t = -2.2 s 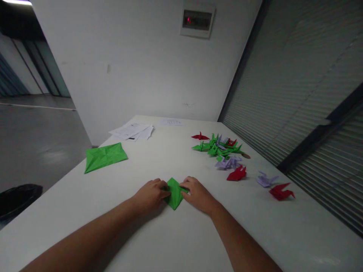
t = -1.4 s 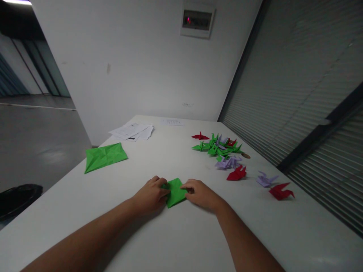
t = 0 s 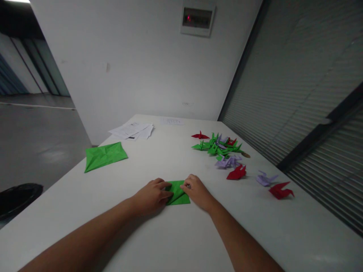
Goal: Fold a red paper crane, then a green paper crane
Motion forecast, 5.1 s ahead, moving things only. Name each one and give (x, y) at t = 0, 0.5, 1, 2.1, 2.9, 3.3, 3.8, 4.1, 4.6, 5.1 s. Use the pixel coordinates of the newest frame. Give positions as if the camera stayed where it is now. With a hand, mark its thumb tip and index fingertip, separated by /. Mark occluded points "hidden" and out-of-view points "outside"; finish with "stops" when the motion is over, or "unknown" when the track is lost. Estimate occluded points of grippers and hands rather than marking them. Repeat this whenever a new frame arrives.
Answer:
folded green origami paper: (178, 193) (178, 192) (179, 192) (175, 186) (175, 186) (176, 186) (174, 186) (174, 186) (175, 187) (176, 190)
left hand: (166, 199)/(173, 198) (168, 201)/(177, 199) (171, 203)/(179, 207) (171, 202)/(173, 207) (171, 203)/(175, 206) (170, 203)/(171, 208) (170, 203)/(172, 207) (170, 204)/(174, 207) (165, 195)/(172, 197) (164, 194)/(172, 194)
right hand: (181, 186)/(183, 190) (182, 188)/(185, 191) (182, 188)/(186, 189) (184, 189)/(179, 188) (185, 193)/(176, 189) (187, 188)/(181, 186) (184, 193)/(175, 189) (184, 193)/(175, 189) (185, 191)/(178, 189) (185, 190)/(177, 185)

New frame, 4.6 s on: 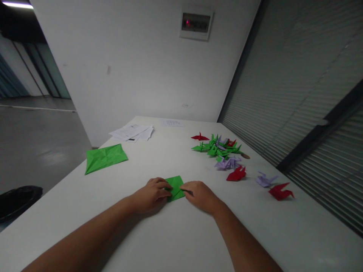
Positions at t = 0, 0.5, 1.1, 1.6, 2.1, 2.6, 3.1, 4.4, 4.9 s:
folded green origami paper: (175, 188) (176, 191) (175, 196) stops
left hand: (165, 197)/(172, 198) (165, 196)/(172, 195) (159, 205)/(173, 193) (169, 199)/(171, 196) (170, 191)/(169, 192) (172, 189)/(168, 197) (167, 193)/(171, 191) (166, 195)/(178, 194) (162, 197)/(178, 190)
right hand: (185, 193)/(178, 191) (185, 192)/(177, 186) (182, 200)/(173, 191) (179, 208)/(174, 195) (180, 201)/(173, 193) (178, 196)/(178, 201) (180, 197)/(180, 195) (185, 200)/(186, 196) (187, 200)/(189, 196)

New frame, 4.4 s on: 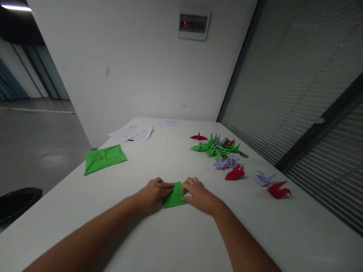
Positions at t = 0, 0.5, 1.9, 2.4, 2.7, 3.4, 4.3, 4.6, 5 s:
folded green origami paper: (175, 195) (175, 195) (174, 195) (173, 195) (173, 190) (172, 188) (170, 191) (170, 188) (177, 180)
left hand: (164, 195)/(176, 194) (160, 196)/(176, 190) (162, 195)/(172, 186) (163, 197)/(169, 181) (164, 196)/(172, 180) (167, 192)/(165, 169) (167, 188)/(167, 175) (166, 187)/(166, 175) (161, 182)/(163, 173)
right hand: (183, 199)/(184, 195) (185, 200)/(187, 195) (185, 200)/(187, 196) (180, 192)/(181, 184) (177, 195)/(178, 178) (176, 191)/(177, 186) (174, 194)/(176, 193) (176, 190)/(181, 194) (184, 183)/(185, 187)

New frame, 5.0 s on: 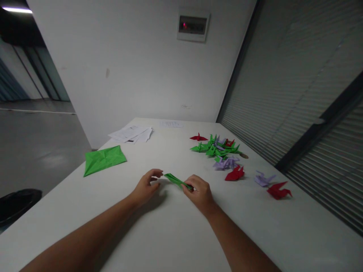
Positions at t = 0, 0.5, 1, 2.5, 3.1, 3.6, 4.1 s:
folded green origami paper: (177, 181) (172, 190) (175, 191) stops
left hand: (161, 183)/(163, 174) (164, 193)/(171, 191) (164, 201)/(173, 204) (166, 205)/(165, 213) (167, 208)/(169, 212) (166, 206)/(168, 213) (168, 207)/(171, 212)
right hand: (184, 184)/(185, 188) (175, 208)/(172, 204) (187, 190)/(176, 186) (180, 193)/(181, 189) (180, 192)/(183, 190) stops

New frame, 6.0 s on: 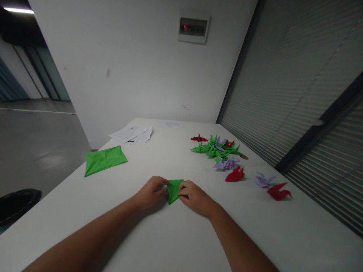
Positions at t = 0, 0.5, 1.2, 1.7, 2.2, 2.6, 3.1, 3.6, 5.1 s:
left hand: (164, 189)/(168, 183) (168, 196)/(174, 194) (167, 199)/(176, 203) (169, 202)/(178, 203) (168, 207)/(176, 202) (169, 212)/(177, 204) (169, 216)/(177, 208) (168, 215)/(178, 204) (167, 214)/(177, 207)
right hand: (179, 197)/(175, 199) (178, 200)/(171, 193) (183, 195)/(176, 198) (183, 194)/(176, 197) (183, 195)/(176, 196) (182, 194)/(176, 198) (183, 194)/(176, 197) (182, 195)/(176, 197) (177, 210)/(171, 190)

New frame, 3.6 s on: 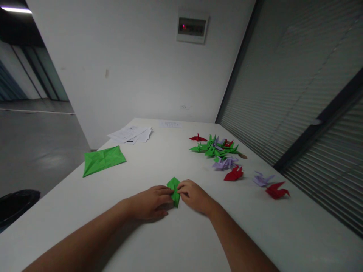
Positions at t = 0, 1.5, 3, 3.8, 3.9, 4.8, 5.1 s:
left hand: (166, 214)/(176, 203) (165, 213)/(175, 206) (167, 214)/(176, 203) (167, 214)/(177, 203) (167, 214)/(177, 203) (173, 191)/(167, 181) (171, 188)/(165, 180)
right hand: (181, 194)/(175, 196) (175, 210)/(169, 190) (174, 207)/(170, 187) (180, 190)/(177, 179) (179, 191)/(175, 182) (172, 188)/(176, 178) (171, 186)/(175, 182)

